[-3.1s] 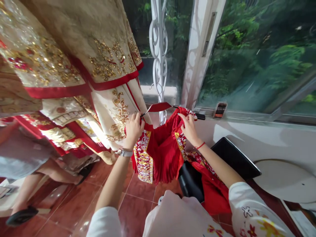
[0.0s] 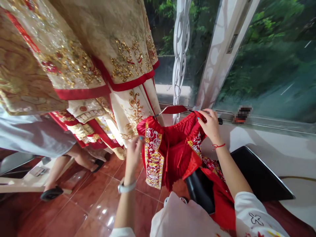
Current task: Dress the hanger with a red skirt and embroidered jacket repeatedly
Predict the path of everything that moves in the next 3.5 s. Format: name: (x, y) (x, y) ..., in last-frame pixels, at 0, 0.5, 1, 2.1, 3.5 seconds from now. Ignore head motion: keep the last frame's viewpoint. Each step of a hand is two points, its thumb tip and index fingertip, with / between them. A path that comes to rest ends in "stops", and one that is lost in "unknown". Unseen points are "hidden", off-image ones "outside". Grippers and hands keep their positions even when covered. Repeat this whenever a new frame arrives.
red embroidered pleated top: (172, 146) (172, 140) (176, 140) (177, 146) (173, 146)
left hand: (145, 140)/(147, 139) (149, 121)/(147, 123) (144, 127)/(142, 127) (145, 127)/(146, 122) (137, 109)/(132, 107)
right hand: (199, 118)/(197, 110) (203, 116)/(197, 112) (202, 110)/(196, 105) (200, 119)/(195, 107) (204, 118)/(193, 110)

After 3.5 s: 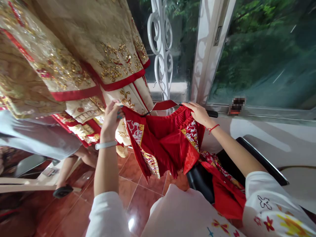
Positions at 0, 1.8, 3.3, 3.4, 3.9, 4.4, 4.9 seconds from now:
right hand: (192, 111)/(181, 104) (170, 161)/(171, 163) (173, 146)/(173, 150) (172, 143)/(172, 147) (171, 150)/(170, 156) (172, 132)/(172, 136) (193, 118)/(198, 109)

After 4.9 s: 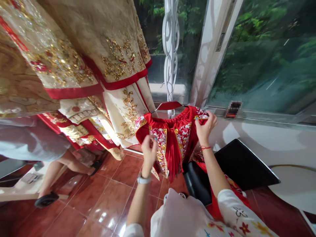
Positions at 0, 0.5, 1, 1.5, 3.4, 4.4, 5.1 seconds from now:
left hand: (154, 138)/(155, 139) (142, 118)/(142, 119) (162, 142)/(159, 137) (178, 143)/(176, 139) (155, 108)/(156, 104) (187, 155)/(186, 152) (159, 114)/(157, 119)
right hand: (197, 120)/(202, 112) (202, 112)/(196, 105) (170, 130)/(171, 129) (176, 138)/(174, 139) (168, 132)/(173, 130) (165, 118)/(170, 121) (172, 125)/(176, 126)

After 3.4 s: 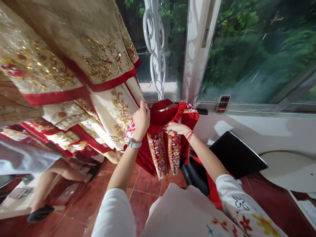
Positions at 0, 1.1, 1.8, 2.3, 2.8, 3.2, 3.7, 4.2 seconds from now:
left hand: (145, 107)/(146, 103) (180, 150)/(179, 148) (150, 113)/(149, 118) (168, 134)/(163, 129) (167, 133)/(170, 133) (164, 129)/(166, 129) (167, 121)/(168, 120) (170, 122)/(166, 127)
right hand: (160, 130)/(166, 128) (157, 116)/(161, 119) (165, 123)/(168, 123) (163, 122)/(168, 124) (161, 122)/(168, 125) (162, 124)/(169, 125) (167, 118)/(173, 123) (168, 121)/(170, 125)

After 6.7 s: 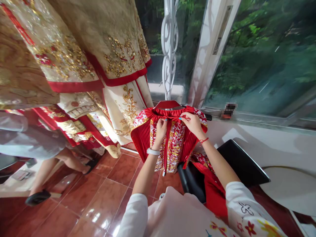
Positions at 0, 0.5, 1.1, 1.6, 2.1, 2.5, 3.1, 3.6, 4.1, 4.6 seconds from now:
left hand: (169, 119)/(165, 123) (161, 120)/(159, 122) (166, 124)/(170, 119) (170, 118)/(172, 115) (160, 119)/(162, 121) (164, 120)/(162, 123) (158, 131)/(162, 124) (140, 111)/(140, 110) (141, 118)/(143, 116) (138, 120)/(140, 116)
right hand: (181, 118)/(180, 118) (187, 115)/(187, 111) (183, 114)/(179, 114) (167, 119)/(166, 121) (182, 113)/(178, 117) (182, 114)/(179, 120) (183, 125)/(184, 128) (194, 113)/(193, 107) (193, 112)/(193, 106) (192, 118)/(192, 111)

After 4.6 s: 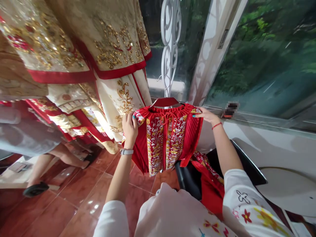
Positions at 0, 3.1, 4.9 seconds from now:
red skirt with embroidered trim: (210, 184) (193, 177) outside
left hand: (134, 117)/(136, 113) (171, 196)/(170, 183) (84, 216)/(87, 210)
right hand: (192, 117)/(192, 110) (200, 195)/(196, 194) (191, 168)/(191, 156)

